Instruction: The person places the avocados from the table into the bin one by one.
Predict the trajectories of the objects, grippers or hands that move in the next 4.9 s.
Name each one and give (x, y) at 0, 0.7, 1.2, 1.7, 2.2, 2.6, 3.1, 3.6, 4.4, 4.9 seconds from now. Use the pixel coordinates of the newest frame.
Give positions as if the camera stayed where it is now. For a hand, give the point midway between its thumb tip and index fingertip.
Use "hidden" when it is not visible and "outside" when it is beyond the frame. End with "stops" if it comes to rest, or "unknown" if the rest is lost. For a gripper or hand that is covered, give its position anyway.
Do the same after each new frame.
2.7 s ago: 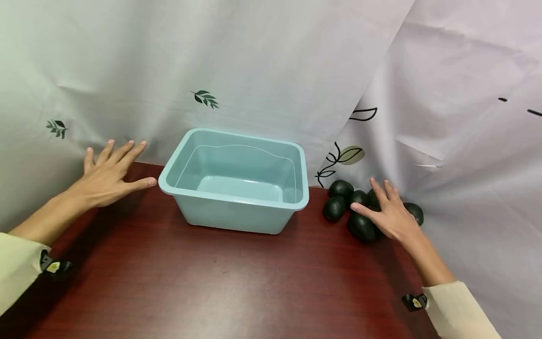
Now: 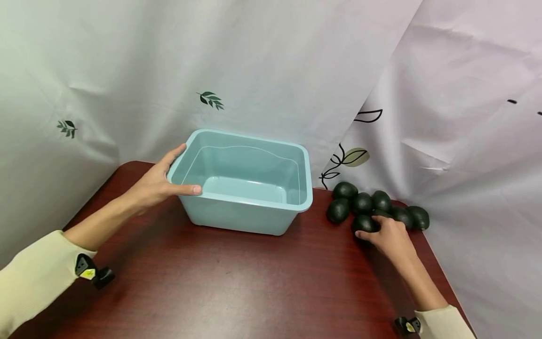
dark green avocado: (365, 229) (364, 228) (363, 227) (363, 226) (363, 219) (364, 210) (360, 201) (356, 195) (357, 184) (352, 177)
right hand: (364, 227) (363, 227) (362, 227) (362, 226) (365, 217) (363, 208) (358, 198) (355, 193) (356, 181) (350, 176)

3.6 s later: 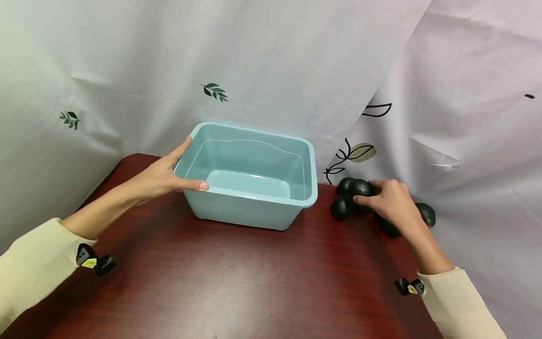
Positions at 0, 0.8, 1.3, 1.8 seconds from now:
dark green avocado: (362, 192) (363, 181) (358, 174) (351, 165)
right hand: (360, 190) (362, 178) (356, 172) (348, 163)

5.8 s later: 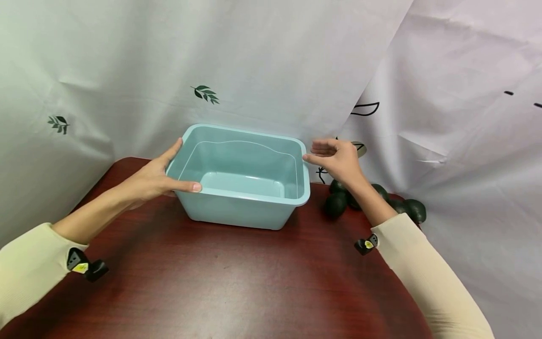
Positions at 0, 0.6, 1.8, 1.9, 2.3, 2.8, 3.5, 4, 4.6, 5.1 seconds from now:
right hand: (306, 149) (315, 159) (324, 178) (324, 180) (326, 186) (332, 189) (341, 196) (335, 200) stops

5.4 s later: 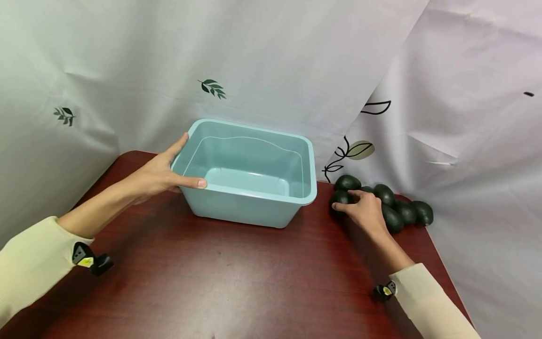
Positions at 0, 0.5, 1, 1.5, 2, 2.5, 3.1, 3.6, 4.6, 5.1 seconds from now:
dark green avocado: (342, 201) (344, 196) (344, 186) (344, 177) (345, 170) (346, 162) (345, 159) (345, 156) (334, 145) (327, 143)
right hand: (340, 198) (342, 193) (342, 184) (343, 175) (342, 167) (344, 159) (342, 157) (343, 154) (330, 143) (323, 141)

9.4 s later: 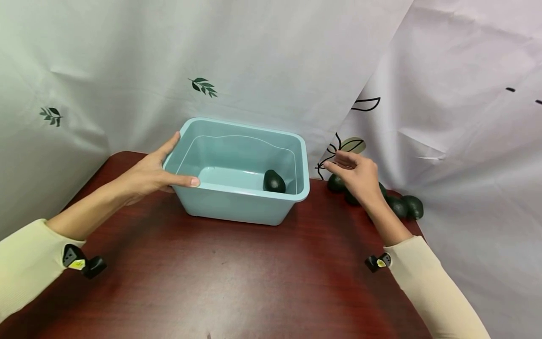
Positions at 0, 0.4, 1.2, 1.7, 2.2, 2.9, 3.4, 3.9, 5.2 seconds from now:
right hand: (328, 158) (339, 161) (354, 171) (361, 177) (369, 184) (383, 190) (388, 194) (388, 199) (382, 215)

